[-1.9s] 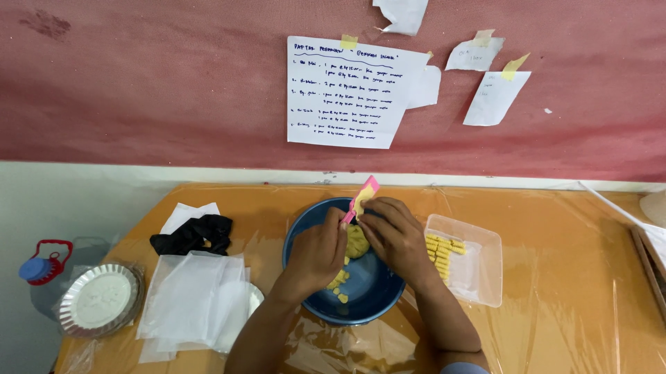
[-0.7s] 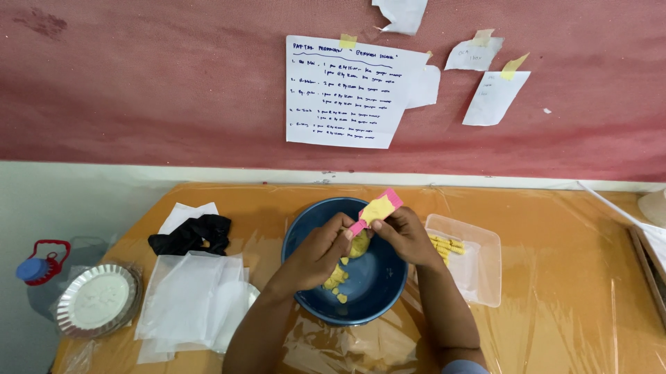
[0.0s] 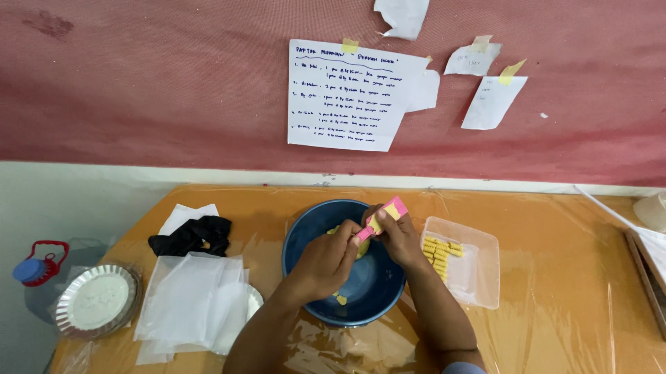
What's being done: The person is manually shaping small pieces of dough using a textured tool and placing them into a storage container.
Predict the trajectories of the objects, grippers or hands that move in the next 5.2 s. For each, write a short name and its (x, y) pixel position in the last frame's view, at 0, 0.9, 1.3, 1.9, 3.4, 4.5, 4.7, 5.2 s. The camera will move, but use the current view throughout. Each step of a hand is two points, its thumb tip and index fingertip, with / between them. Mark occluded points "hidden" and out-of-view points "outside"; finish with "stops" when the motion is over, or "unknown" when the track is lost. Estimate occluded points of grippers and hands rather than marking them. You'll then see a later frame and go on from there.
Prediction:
small yellow dough piece: (385, 216) (388, 218) (392, 216) (385, 211) (378, 224) (375, 220) (375, 222) (370, 222)
left hand: (356, 237)/(361, 240) (359, 241)/(363, 242) (364, 238)/(362, 244) (360, 236)/(364, 239) (365, 246)/(368, 230) (369, 236)/(366, 234) stops
right hand: (378, 208)/(366, 226) (382, 214)/(370, 235) (375, 215)/(376, 234) (373, 218)/(369, 234) (373, 231)/(368, 240) (391, 222)/(378, 237) (381, 221)/(376, 238) (379, 221)/(372, 238)

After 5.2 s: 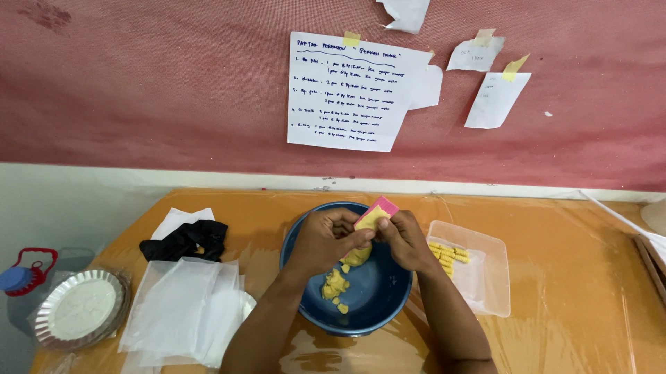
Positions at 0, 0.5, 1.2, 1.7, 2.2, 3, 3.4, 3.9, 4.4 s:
pink ridged plastic paddle: (375, 216) (366, 235) (347, 217) (343, 219) (348, 216) (347, 214) (349, 214) stops
small yellow dough piece: (371, 219) (367, 230) (348, 217) (344, 221) (349, 217) (348, 218) (351, 217) stops
left hand: (373, 234)/(369, 228) (376, 250)/(371, 226) (362, 233)/(349, 207) (358, 225)/(348, 220) (361, 221)/(352, 212) (356, 211)/(347, 211) (355, 209)/(346, 203) (359, 215)/(346, 201) (355, 207)/(349, 198)
right hand: (381, 218)/(373, 237) (378, 222)/(374, 244) (351, 237)/(358, 247) (351, 237)/(356, 249) (361, 228)/(366, 248) stops

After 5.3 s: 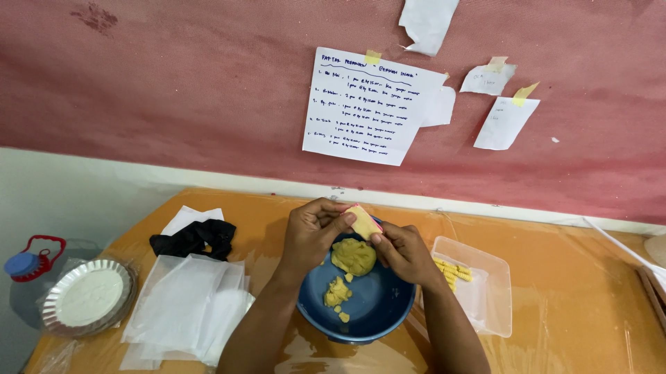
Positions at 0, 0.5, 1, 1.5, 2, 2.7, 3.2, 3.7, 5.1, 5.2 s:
pink ridged plastic paddle: (363, 222) (365, 220) (360, 216) (350, 216) (351, 214) (347, 214) (347, 214) (349, 213) (347, 218) (347, 218)
small yellow dough piece: (363, 222) (365, 220) (358, 215) (346, 213) (347, 211) (342, 211) (341, 210) (344, 209) (344, 218) (344, 217)
left hand: (355, 212)/(352, 208) (352, 213)/(353, 205) (357, 214)/(354, 214) (359, 215)/(359, 225) (357, 218)/(358, 226) (360, 213)/(355, 235) (365, 220)/(358, 232) (369, 222)/(367, 215) (344, 204)/(340, 196) (350, 208)/(343, 193)
right hand: (373, 232)/(378, 256) (375, 230)/(378, 254) (378, 231)/(376, 250) (377, 234)/(369, 249) (375, 235)/(369, 251) (372, 233)/(367, 251) (371, 235)/(367, 252) (373, 233)/(369, 248) stops

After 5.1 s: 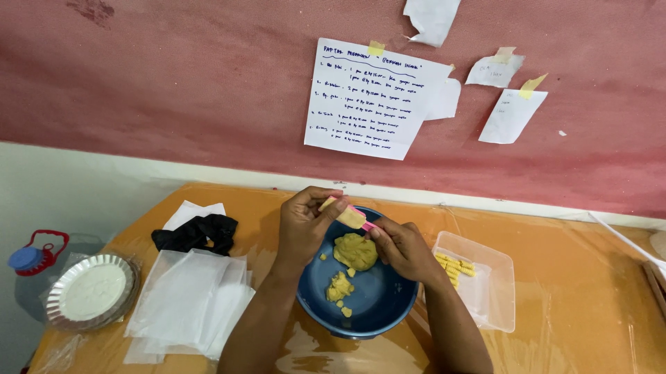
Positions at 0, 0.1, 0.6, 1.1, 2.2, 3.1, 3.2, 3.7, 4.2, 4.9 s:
pink ridged plastic paddle: (350, 214) (350, 214) (351, 214) (359, 197) (347, 208) (346, 209) (346, 210) (343, 212) (342, 214) (356, 197)
small yellow dough piece: (347, 214) (346, 213) (349, 214) (356, 193) (342, 203) (341, 204) (341, 204) (335, 202) (331, 204) (366, 189)
left hand: (347, 200)/(342, 191) (353, 204)/(345, 189) (339, 196)/(341, 188) (375, 228)/(348, 183) (369, 219)/(311, 159) (377, 236)/(323, 160) (372, 226)/(315, 158) (353, 214)/(296, 152) (339, 202)/(296, 155) (347, 212)/(346, 216)
right hand: (374, 228)/(367, 241) (375, 228)/(368, 242) (375, 228)/(367, 242) (378, 225)/(367, 239) (370, 233)/(362, 247) (370, 236)/(360, 246) (372, 232)/(361, 246) (371, 234)/(357, 247) (369, 237)/(357, 250) (372, 233)/(382, 209)

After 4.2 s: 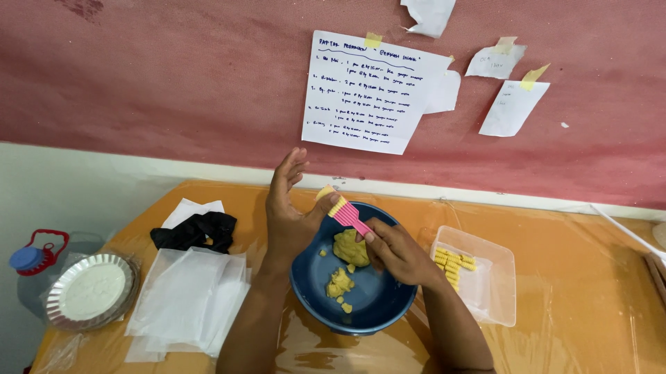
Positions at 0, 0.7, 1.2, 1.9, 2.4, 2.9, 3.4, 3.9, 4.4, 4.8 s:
pink ridged plastic paddle: (341, 210) (356, 192) (363, 234) (357, 225) (349, 224) (351, 219) (359, 226) (358, 225) (358, 223) (360, 206)
small yellow dough piece: (330, 199) (365, 184) (374, 237) (379, 220) (405, 206) (483, 232) (472, 265) (469, 265) stops
left hand: (338, 197)/(294, 150) (346, 207)/(346, 212) (335, 241)/(352, 217) (331, 235)/(345, 215) (328, 238)/(333, 227) (329, 233)/(332, 228) (336, 237)/(335, 236) (335, 235)/(334, 238) (335, 232)/(336, 230) (340, 225)/(340, 219)
right hand: (370, 232)/(358, 246) (372, 228)/(383, 204) (351, 247)/(367, 185) (377, 230)/(389, 186) (407, 207)/(416, 183) (482, 238)/(482, 225) (476, 274)/(472, 266) (471, 275)/(467, 268) (479, 264)/(476, 259) (386, 277)/(378, 266)

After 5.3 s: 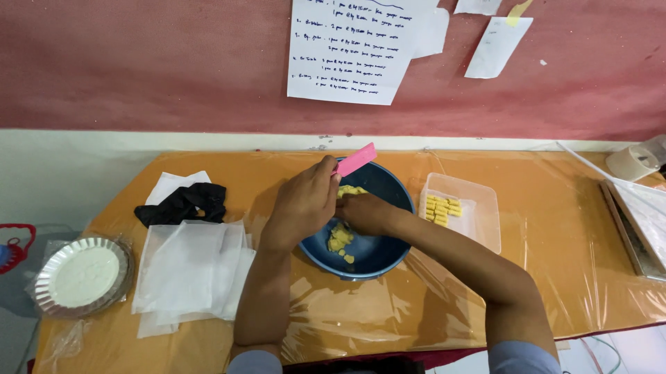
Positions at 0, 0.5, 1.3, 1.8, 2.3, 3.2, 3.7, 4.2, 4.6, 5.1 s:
pink ridged plastic paddle: (355, 160) (350, 158) (352, 161) (350, 168) (364, 178) (333, 154) (338, 154) (339, 156) (357, 164) (355, 162)
small yellow dough piece: hidden hidden hidden (381, 175) (371, 187) (332, 154) (338, 151) (340, 155) (360, 167) (356, 163)
left hand: (334, 177)/(335, 173) (330, 176)/(330, 170) (333, 177)/(336, 171) (337, 188)/(337, 178) (364, 187)/(357, 193) (339, 156)/(314, 181) (344, 156)/(319, 179) (352, 172)/(332, 171) (357, 167)/(356, 185) (360, 165)/(347, 186)
right hand: (346, 219)/(334, 214) (339, 216)/(331, 209) (312, 221)/(311, 212) (372, 180)/(370, 171) (361, 190)/(363, 183) (353, 228)/(347, 221) (350, 239)/(351, 231) (359, 229)/(362, 226) (361, 177)/(364, 171) (372, 169)/(377, 151)

